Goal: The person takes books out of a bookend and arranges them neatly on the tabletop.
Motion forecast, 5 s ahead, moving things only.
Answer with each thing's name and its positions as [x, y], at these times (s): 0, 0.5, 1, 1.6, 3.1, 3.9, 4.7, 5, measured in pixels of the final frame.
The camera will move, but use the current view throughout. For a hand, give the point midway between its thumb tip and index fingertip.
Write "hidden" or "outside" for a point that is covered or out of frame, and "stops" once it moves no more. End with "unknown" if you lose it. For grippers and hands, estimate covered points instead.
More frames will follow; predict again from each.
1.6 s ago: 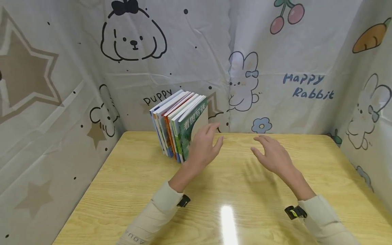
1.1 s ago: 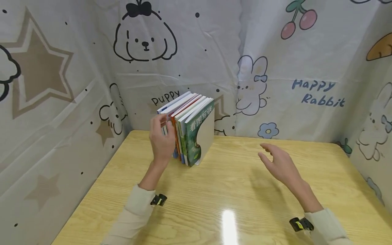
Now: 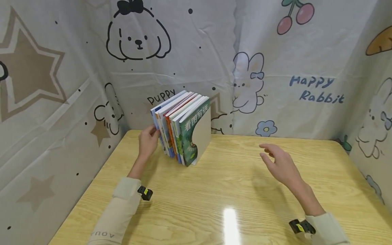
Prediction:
light blue book with illustrated figures: [158, 126] [156, 126] [150, 119] [136, 113] [205, 145] [216, 149] [232, 154] [234, 155]
left hand: [157, 127] [151, 124] [134, 121] [112, 120] [171, 138] [183, 142] [149, 121] [151, 122]
right hand: [254, 149] [254, 148] [253, 149] [254, 148] [221, 146] [229, 145] [244, 146] [245, 146]

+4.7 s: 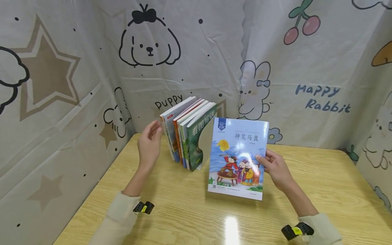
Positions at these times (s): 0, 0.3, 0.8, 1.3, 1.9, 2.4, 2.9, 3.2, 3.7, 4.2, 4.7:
light blue book with illustrated figures: [238, 159] [242, 159] [237, 160] [235, 162] [233, 163] [233, 164] [231, 164] [230, 166] [234, 170] stops
cream book with village illustration: [167, 137] [167, 137] [167, 137] [166, 136] [167, 136] [166, 135] [164, 134] [161, 132] [155, 122] [145, 119] [138, 123]
left hand: [158, 125] [159, 125] [163, 126] [166, 129] [167, 130] [166, 128] [163, 127] [158, 126] [146, 122] [130, 120] [116, 122]
right hand: [250, 151] [251, 152] [251, 154] [250, 155] [248, 157] [247, 159] [248, 164] [249, 165] [249, 164] [250, 155] [248, 147]

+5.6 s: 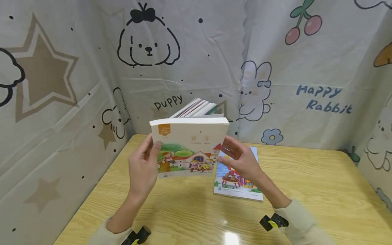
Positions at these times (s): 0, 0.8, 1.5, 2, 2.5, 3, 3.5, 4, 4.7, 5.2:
cream book with village illustration: [189, 148] [206, 159] [226, 158] [244, 161] [262, 168] [277, 174] [285, 176] stops
blue fable book with bird cover: [184, 108] [184, 108] [184, 108] [184, 108] [184, 108] [172, 139] [171, 138] [171, 138] [166, 137] [161, 130]
left hand: [157, 138] [174, 143] [172, 140] [165, 130] [168, 126] [171, 128] [172, 128] [172, 128] [164, 127] [154, 122]
right hand: [214, 148] [221, 155] [240, 155] [257, 156] [274, 160] [287, 164] [297, 165] [295, 166] [293, 165] unknown

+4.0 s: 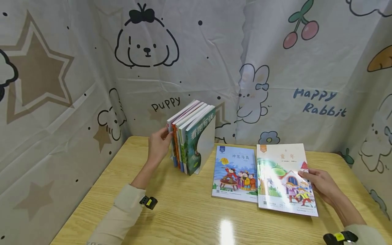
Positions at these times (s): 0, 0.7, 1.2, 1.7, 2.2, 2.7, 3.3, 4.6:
cream book with village illustration: [285, 179] [284, 176] [285, 177] [286, 177] [286, 178] [285, 180] [296, 187] [296, 187]
blue fable book with bird cover: [172, 141] [168, 140] [166, 133] [162, 129] [151, 127] [143, 130] [159, 137] [216, 156]
left hand: [170, 129] [163, 129] [153, 124] [139, 123] [124, 120] [111, 120] [125, 122] [172, 132]

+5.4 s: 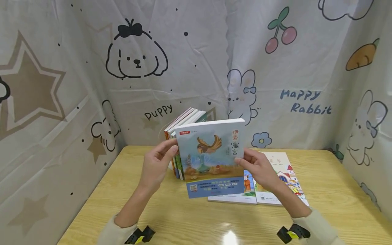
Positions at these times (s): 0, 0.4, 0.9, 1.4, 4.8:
blue fable book with bird cover: [213, 159] [231, 159] [246, 163] [260, 166] hidden
orange book with large white title: [168, 135] [168, 135] [168, 135] [168, 135] [171, 150]
left hand: [174, 143] [162, 142] [156, 138] [160, 137] [167, 138]
right hand: [228, 153] [247, 153] [262, 154] [274, 156] unknown

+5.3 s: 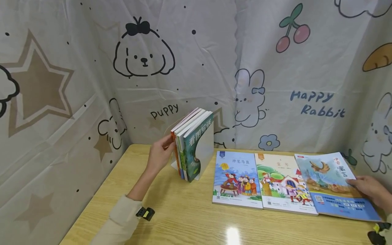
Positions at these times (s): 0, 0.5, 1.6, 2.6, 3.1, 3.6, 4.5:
orange book with large white title: [176, 151] [176, 150] [167, 133] [140, 128] [148, 136] [181, 147] [221, 163]
left hand: [173, 138] [174, 138] [149, 130] [110, 124] [114, 128] [147, 136] [186, 149]
right hand: [341, 180] [341, 179] [343, 180] [308, 151] [280, 151] [252, 159] [240, 159]

